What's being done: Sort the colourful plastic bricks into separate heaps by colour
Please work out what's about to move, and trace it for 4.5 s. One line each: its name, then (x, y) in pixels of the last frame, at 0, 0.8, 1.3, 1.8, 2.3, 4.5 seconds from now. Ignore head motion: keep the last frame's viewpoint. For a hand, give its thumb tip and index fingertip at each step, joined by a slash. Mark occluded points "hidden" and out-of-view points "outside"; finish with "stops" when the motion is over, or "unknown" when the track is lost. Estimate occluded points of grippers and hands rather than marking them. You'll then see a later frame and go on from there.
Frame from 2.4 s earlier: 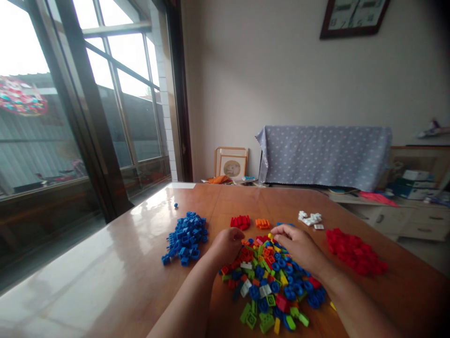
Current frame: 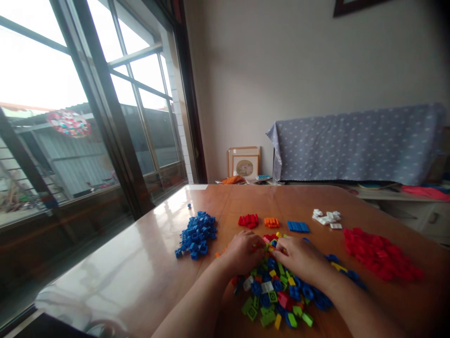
narrow orange brick: hidden hidden (268, 244) (267, 241) (290, 227) (277, 223)
left hand: (264, 253)/(266, 250) (265, 255)/(267, 252) (270, 259)/(267, 247) (265, 246)/(265, 243) (241, 227)/(241, 232) (237, 224)/(239, 227)
right hand: (275, 250)/(283, 257) (278, 257)/(277, 257) (270, 243)/(270, 244) (273, 242)/(273, 243) (295, 230)/(295, 233) (277, 216)/(280, 215)

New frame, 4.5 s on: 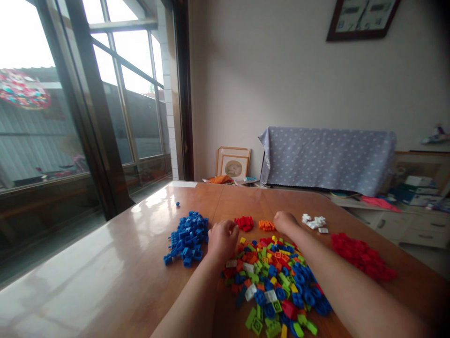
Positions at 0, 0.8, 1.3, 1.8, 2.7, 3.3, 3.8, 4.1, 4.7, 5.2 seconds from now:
left hand: (237, 227)/(237, 231) (236, 226)/(236, 228) (237, 226)/(236, 228) (238, 226)/(237, 228) (239, 226)/(238, 229) (240, 227)/(239, 231) (250, 234)/(250, 237) (255, 239)/(257, 239) (261, 244)/(262, 247) (261, 243)/(263, 246)

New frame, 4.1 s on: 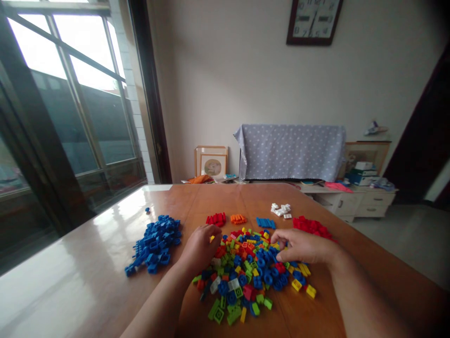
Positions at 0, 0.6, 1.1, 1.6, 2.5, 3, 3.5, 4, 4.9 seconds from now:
narrow light blue brick: hidden hidden (258, 244) (261, 247) (276, 225) (275, 223) (274, 223) hidden hidden
left hand: (220, 235)/(223, 235) (226, 239)/(228, 242) (225, 238)/(228, 241) (224, 239)/(227, 241) (225, 237)/(227, 240) (226, 238)/(228, 240) (225, 238)/(227, 241) (225, 238)/(227, 241) (232, 244)/(233, 242)
right hand: (280, 259)/(274, 247) (264, 239)/(260, 242) (265, 246)/(260, 244) (264, 247)/(263, 248) (277, 224)/(275, 224) (276, 226)/(274, 221) (277, 225)/(273, 220) (274, 226)/(270, 225) (252, 242)/(251, 241)

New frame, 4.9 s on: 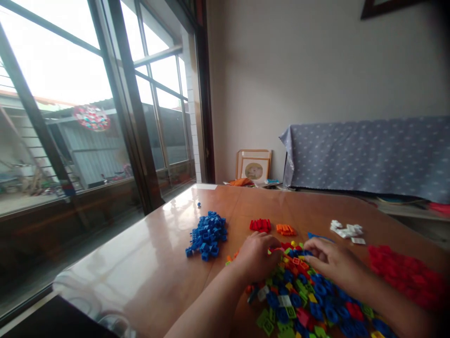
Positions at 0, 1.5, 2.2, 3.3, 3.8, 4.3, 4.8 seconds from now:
right hand: (306, 257)/(304, 256) (304, 252)/(298, 250) (309, 249)/(304, 248) (296, 281)/(286, 261) (292, 300)/(279, 261) (296, 273)/(287, 250) (304, 258)/(294, 246)

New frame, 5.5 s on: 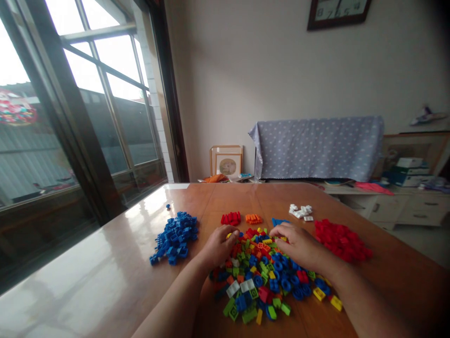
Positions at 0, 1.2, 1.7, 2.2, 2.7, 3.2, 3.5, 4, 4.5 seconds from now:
small blue brick: hidden hidden hidden hidden hidden (269, 247) (259, 245) (253, 244) hidden
left hand: (241, 232)/(241, 235) (252, 243)/(254, 242) (254, 244)/(256, 244) (253, 242)/(254, 242) (253, 245)/(255, 245) (252, 246)/(255, 245) (253, 252)/(257, 245) (251, 250)/(250, 245) unknown
right hand: (279, 241)/(271, 239) (287, 272)/(275, 253) (296, 272)/(291, 268) (290, 247)/(287, 249) (281, 274)/(269, 257) (274, 251)/(267, 249) (264, 247)/(257, 246) (255, 249)/(251, 238) (264, 233)/(262, 226)

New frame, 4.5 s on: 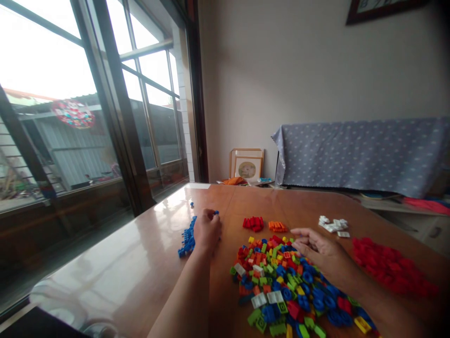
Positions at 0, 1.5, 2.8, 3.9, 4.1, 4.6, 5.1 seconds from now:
right hand: (295, 243)/(290, 235) (294, 243)/(289, 238) (286, 243)/(282, 235) (299, 237)/(294, 233) (301, 236)/(296, 233) (307, 232)/(301, 230) (310, 230)/(303, 228)

